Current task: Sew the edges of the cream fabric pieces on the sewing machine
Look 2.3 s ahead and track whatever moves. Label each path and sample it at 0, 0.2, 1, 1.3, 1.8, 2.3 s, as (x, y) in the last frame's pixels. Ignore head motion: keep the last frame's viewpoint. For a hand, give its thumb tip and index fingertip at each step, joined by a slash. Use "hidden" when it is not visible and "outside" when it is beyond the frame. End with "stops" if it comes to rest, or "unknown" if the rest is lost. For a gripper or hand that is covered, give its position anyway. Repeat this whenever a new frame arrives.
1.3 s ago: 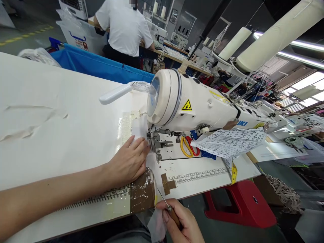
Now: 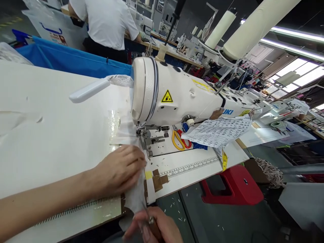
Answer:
cream fabric piece: (133, 172) (130, 140) (122, 131) stops
wooden-handled awl: (159, 227) (158, 231) (169, 155) stops
yellow-handled scissors: (178, 139) (178, 139) (176, 136) (193, 161) (184, 190) (188, 179)
white elastic strip: (150, 189) (150, 189) (151, 191) (152, 199) (146, 209) (142, 209)
left hand: (139, 169)/(147, 167) (137, 192)/(129, 203) (151, 189)/(143, 188) (150, 181)/(145, 187) (154, 187)/(148, 207) (150, 197)/(141, 210)

